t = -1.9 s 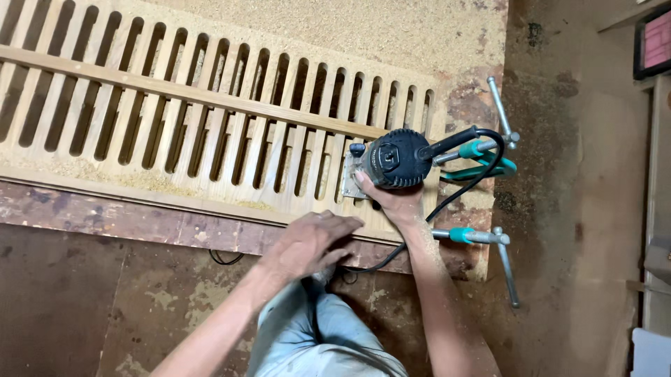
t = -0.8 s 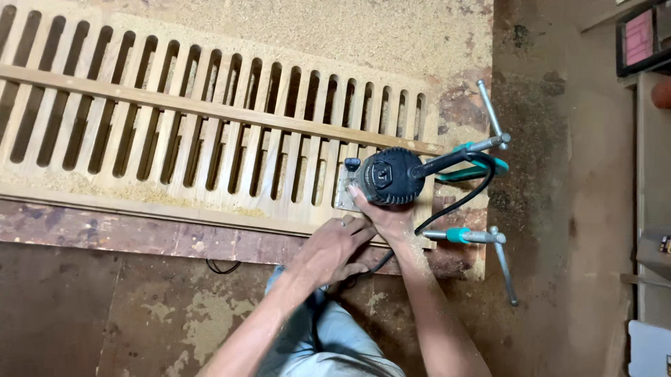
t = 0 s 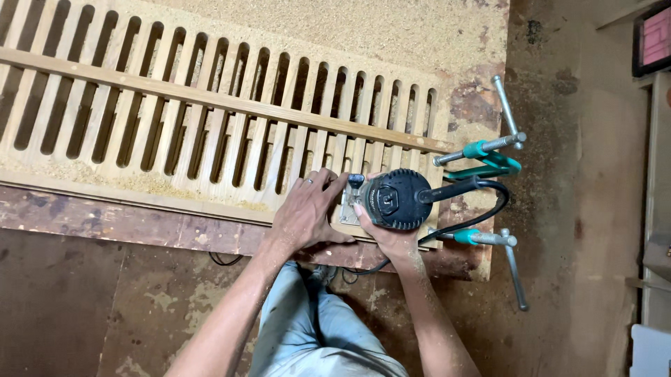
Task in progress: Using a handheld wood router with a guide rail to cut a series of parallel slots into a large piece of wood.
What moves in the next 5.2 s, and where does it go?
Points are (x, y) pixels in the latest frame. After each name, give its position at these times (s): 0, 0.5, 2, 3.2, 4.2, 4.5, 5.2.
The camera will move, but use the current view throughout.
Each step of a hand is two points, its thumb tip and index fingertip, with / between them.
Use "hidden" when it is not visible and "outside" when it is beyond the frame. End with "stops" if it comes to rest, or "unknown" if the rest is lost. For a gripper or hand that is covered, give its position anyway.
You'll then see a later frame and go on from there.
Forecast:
black and teal corded wood router: (391, 200) (394, 198) (397, 177) (392, 202) (398, 168) (402, 165) (400, 187)
left hand: (346, 243)/(345, 177) (346, 243)/(348, 175) (355, 232)/(344, 175) (358, 163)/(377, 154) (347, 186)/(353, 154) (355, 188)/(357, 157) (354, 208)/(354, 179)
right hand: (349, 206)/(365, 189) (347, 204)/(367, 183) (361, 184)/(386, 161) (359, 198)/(381, 173) (359, 170)/(381, 148) (357, 164)/(388, 137) (358, 180)/(378, 168)

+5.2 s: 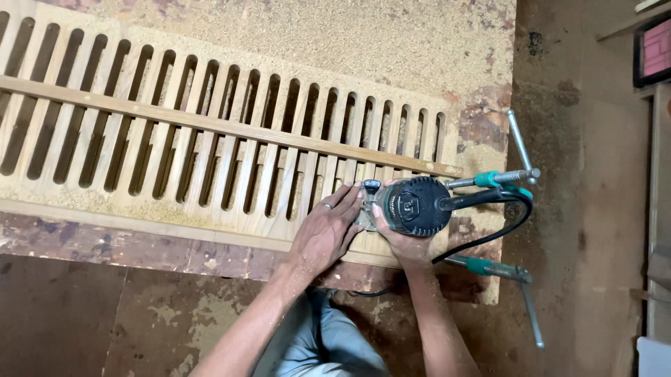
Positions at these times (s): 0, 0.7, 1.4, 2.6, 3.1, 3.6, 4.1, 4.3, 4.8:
black and teal corded wood router: (409, 206) (409, 202) (408, 168) (417, 155) (424, 173) (430, 194) (430, 201) (429, 200) (428, 193)
left hand: (362, 227)/(363, 198) (362, 241)/(365, 203) (362, 231)/(358, 208) (391, 223)/(376, 202) (388, 236)/(379, 201) (382, 239)/(380, 204) (379, 233)/(379, 201) (377, 230)/(378, 199) (375, 223)/(377, 193)
right hand: (367, 200)/(387, 188) (370, 198)/(395, 187) (378, 163)/(400, 153) (392, 144)/(409, 141) (383, 166)/(430, 154) (390, 194)/(414, 178) (392, 197)/(408, 184) (394, 202)/(408, 186) (386, 188)/(403, 176)

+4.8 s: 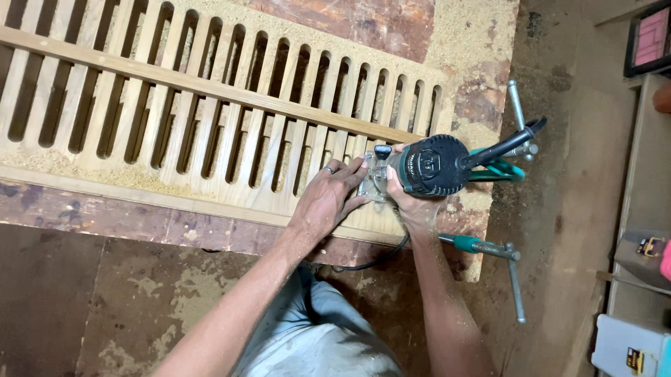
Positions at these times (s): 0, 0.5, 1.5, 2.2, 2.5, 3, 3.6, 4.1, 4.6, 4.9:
black and teal corded wood router: (423, 170) (424, 165) (427, 159) (425, 159) (422, 170) (422, 182) (441, 179) (452, 172) (445, 164) (429, 166)
left hand: (366, 200)/(369, 168) (368, 193)/(368, 162) (371, 184)/(373, 155) (370, 190)/(374, 161) (369, 200)/(373, 170) (361, 195)/(366, 183) (547, 129)/(519, 102) (512, 69)/(548, 77) (512, 55)/(541, 60) (506, 77)/(503, 85)
right hand: (380, 163)/(397, 151) (382, 162)/(395, 147) (385, 156)/(408, 136) (376, 154)/(420, 138) (382, 164)/(413, 152) (381, 171)/(408, 169) (404, 157)/(412, 161) (398, 158)/(413, 159) (397, 153)/(416, 152) (389, 155)/(412, 153)

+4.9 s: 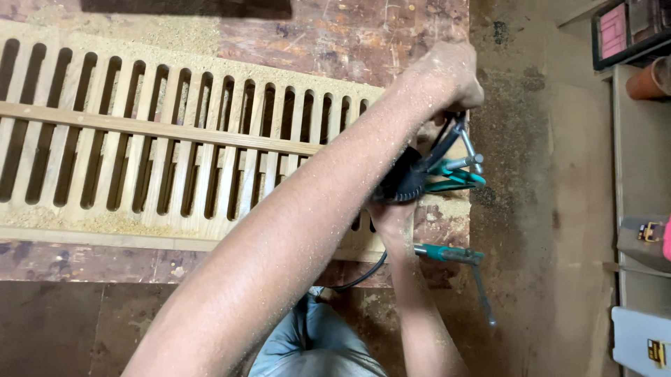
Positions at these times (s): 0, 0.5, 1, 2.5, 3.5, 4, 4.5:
black and teal corded wood router: (401, 181) (394, 186) (392, 196) (390, 216) (391, 221) (392, 211) (394, 229)
left hand: (452, 94)/(452, 102) (348, 185)/(352, 160) (359, 267)/(347, 188) (326, 276)/(320, 200) (341, 263)/(346, 194) (343, 262)/(346, 191) (343, 263)/(344, 202)
right hand: (363, 175)/(382, 171) (361, 187)/(386, 181) (354, 189)/(380, 181) (355, 213)/(367, 201) (353, 218)/(368, 204) (353, 209)/(367, 197) (352, 226)/(370, 211)

